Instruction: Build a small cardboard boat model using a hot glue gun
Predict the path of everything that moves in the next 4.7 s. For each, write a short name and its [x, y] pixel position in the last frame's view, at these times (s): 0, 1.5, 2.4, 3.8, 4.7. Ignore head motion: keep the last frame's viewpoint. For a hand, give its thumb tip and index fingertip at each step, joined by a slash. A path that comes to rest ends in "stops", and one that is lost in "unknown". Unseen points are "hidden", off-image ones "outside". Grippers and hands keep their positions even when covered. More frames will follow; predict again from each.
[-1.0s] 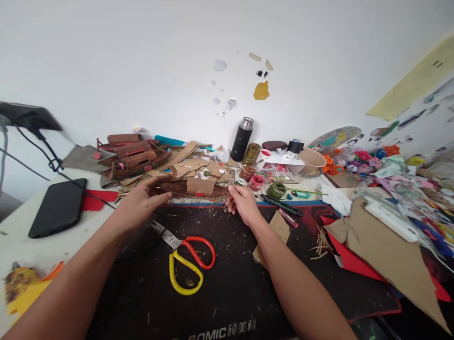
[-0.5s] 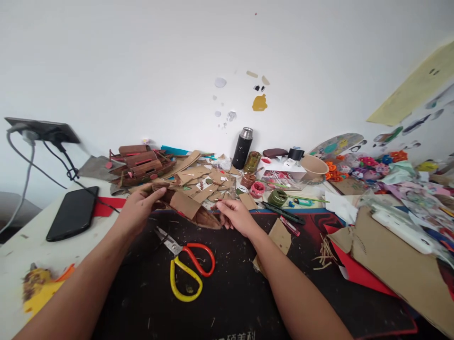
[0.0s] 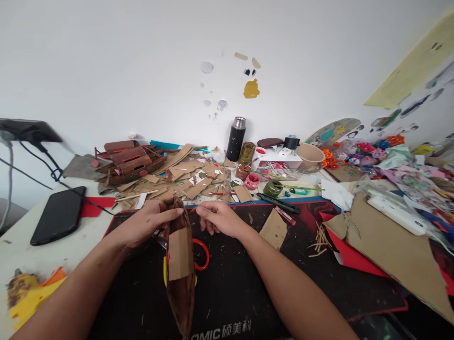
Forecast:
right hand: [193, 209]/[199, 219] [216, 183]/[221, 190] [223, 179]/[223, 188] [202, 201]/[205, 203] [201, 199]/[205, 204]

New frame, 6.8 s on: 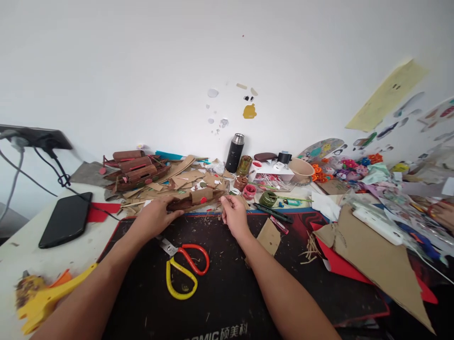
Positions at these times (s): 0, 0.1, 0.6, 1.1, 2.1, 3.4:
small cardboard boat: [199, 199] [199, 199] [199, 201] [195, 194] [195, 186] [190, 183]
left hand: [181, 209]/[180, 203] [181, 209]/[179, 204] [183, 209]/[182, 197] [179, 196]/[175, 200] [178, 199]/[176, 194] [175, 197]/[172, 196]
right hand: [220, 195]/[221, 201] [222, 194]/[223, 201] [225, 194]/[227, 209] [220, 198]/[222, 211] [211, 207]/[214, 220] [280, 201]/[279, 213]

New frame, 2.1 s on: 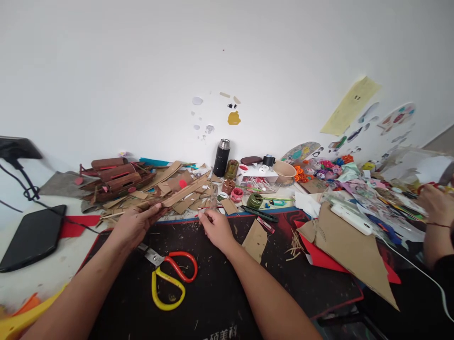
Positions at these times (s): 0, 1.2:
right hand: [199, 212]/[203, 225] [266, 202]/[265, 214]

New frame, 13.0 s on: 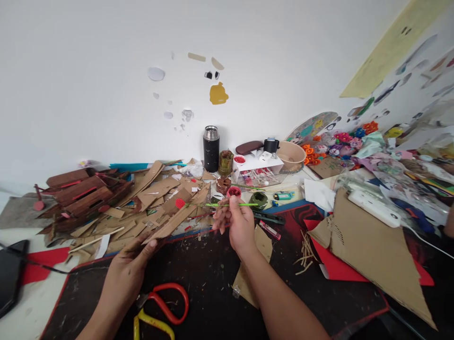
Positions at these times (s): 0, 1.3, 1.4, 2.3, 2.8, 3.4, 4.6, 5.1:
thin green paintbrush: [232, 205] [236, 200] [237, 199] [238, 200] [234, 202] [241, 197] [235, 202] [240, 197]
right hand: [233, 195]/[221, 206] [239, 191]/[227, 201] [242, 189]/[230, 198] [243, 189]/[231, 201] [237, 191]/[226, 204] [249, 185]/[238, 201] [237, 190]/[227, 202] [248, 187]/[237, 201]

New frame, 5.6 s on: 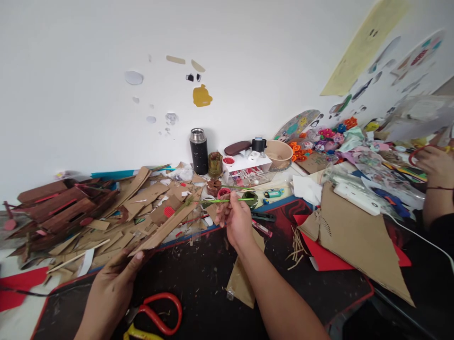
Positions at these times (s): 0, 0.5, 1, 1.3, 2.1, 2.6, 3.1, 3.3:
right hand: [232, 189]/[223, 202] [237, 186]/[229, 201] [243, 182]/[235, 199] [234, 188]/[227, 204] [236, 186]/[230, 203] [242, 184]/[235, 199] stops

